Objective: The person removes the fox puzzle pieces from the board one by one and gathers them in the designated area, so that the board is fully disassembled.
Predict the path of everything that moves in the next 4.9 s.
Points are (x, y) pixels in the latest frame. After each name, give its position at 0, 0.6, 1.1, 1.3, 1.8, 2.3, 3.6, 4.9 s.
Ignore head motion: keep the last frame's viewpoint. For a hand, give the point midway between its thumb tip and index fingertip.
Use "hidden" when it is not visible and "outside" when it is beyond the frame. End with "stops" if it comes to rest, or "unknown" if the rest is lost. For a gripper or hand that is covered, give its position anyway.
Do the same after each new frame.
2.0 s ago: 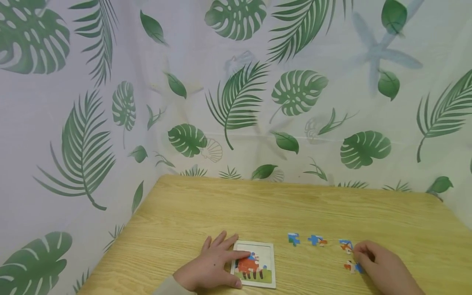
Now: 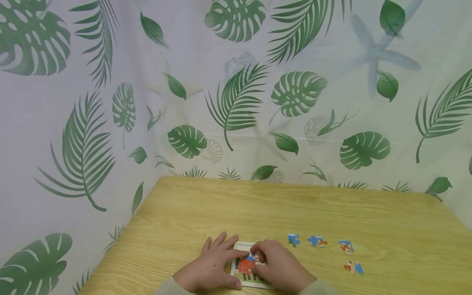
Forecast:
red and blue puzzle piece: (251, 263) (251, 263) (253, 261) (253, 262) (263, 260) (291, 260) (321, 263) hidden
right hand: (256, 251) (257, 252) (258, 249) (261, 243) (268, 240) (294, 240) (318, 246) (286, 241)

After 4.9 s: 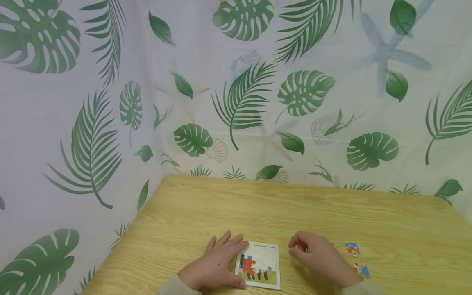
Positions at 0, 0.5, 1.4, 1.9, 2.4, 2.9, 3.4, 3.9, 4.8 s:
red and dark green puzzle piece: (246, 262) (246, 262) (246, 262) (247, 263) (247, 262) (247, 262) (247, 262) (247, 261) (273, 253)
right hand: (292, 241) (273, 246) (257, 252) (254, 253) (255, 252) (256, 251) (255, 250) (256, 249) (281, 241)

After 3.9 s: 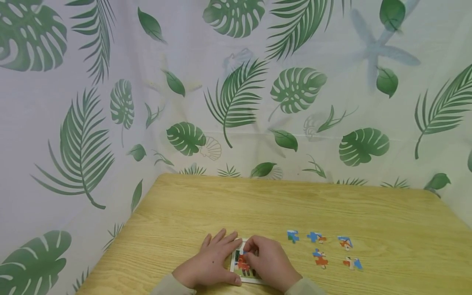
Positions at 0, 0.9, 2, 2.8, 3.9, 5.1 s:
red and dark green puzzle piece: (242, 258) (268, 249) (296, 255) stops
right hand: (250, 246) (275, 238) (301, 243) (300, 244) (299, 242) (283, 242)

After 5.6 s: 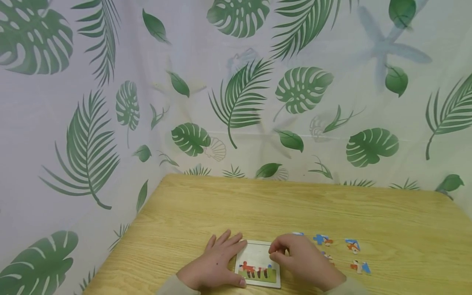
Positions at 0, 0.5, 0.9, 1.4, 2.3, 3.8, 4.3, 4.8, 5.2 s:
light green corner puzzle piece: (271, 275) (271, 275) (271, 274) (271, 273) (272, 272) (272, 277) (293, 270) (325, 271) (343, 274)
right hand: (274, 247) (266, 252) (261, 257) (269, 263) (270, 263) (272, 256) (292, 252) (320, 253) (337, 253)

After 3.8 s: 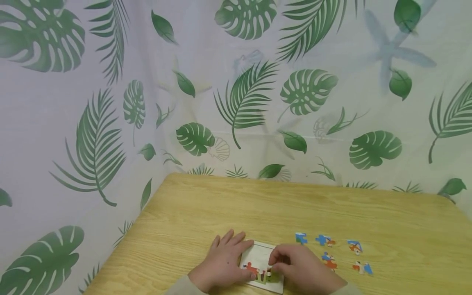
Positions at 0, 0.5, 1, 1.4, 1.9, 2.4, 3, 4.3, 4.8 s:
light green corner puzzle piece: (274, 276) (296, 270) (327, 271) (346, 274) (370, 278) (371, 283) (371, 285) (373, 288) (374, 289)
right hand: (275, 256) (295, 252) (323, 253) (340, 254) (360, 258) (360, 262) (362, 265) (360, 263) (349, 260)

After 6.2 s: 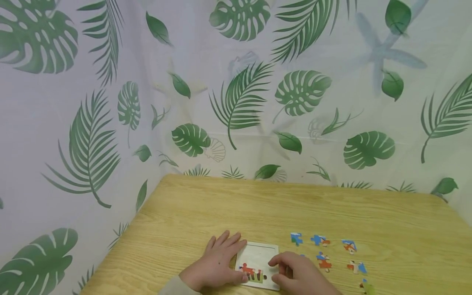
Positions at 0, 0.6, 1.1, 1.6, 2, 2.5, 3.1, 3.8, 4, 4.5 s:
green puzzle piece with fox legs: (257, 275) (257, 275) (257, 275) (257, 276) (256, 277) (269, 277) (318, 284) (328, 282) stops
right hand: (274, 261) (266, 266) (266, 267) (266, 267) (268, 264) (280, 262) (325, 268) (332, 266) stops

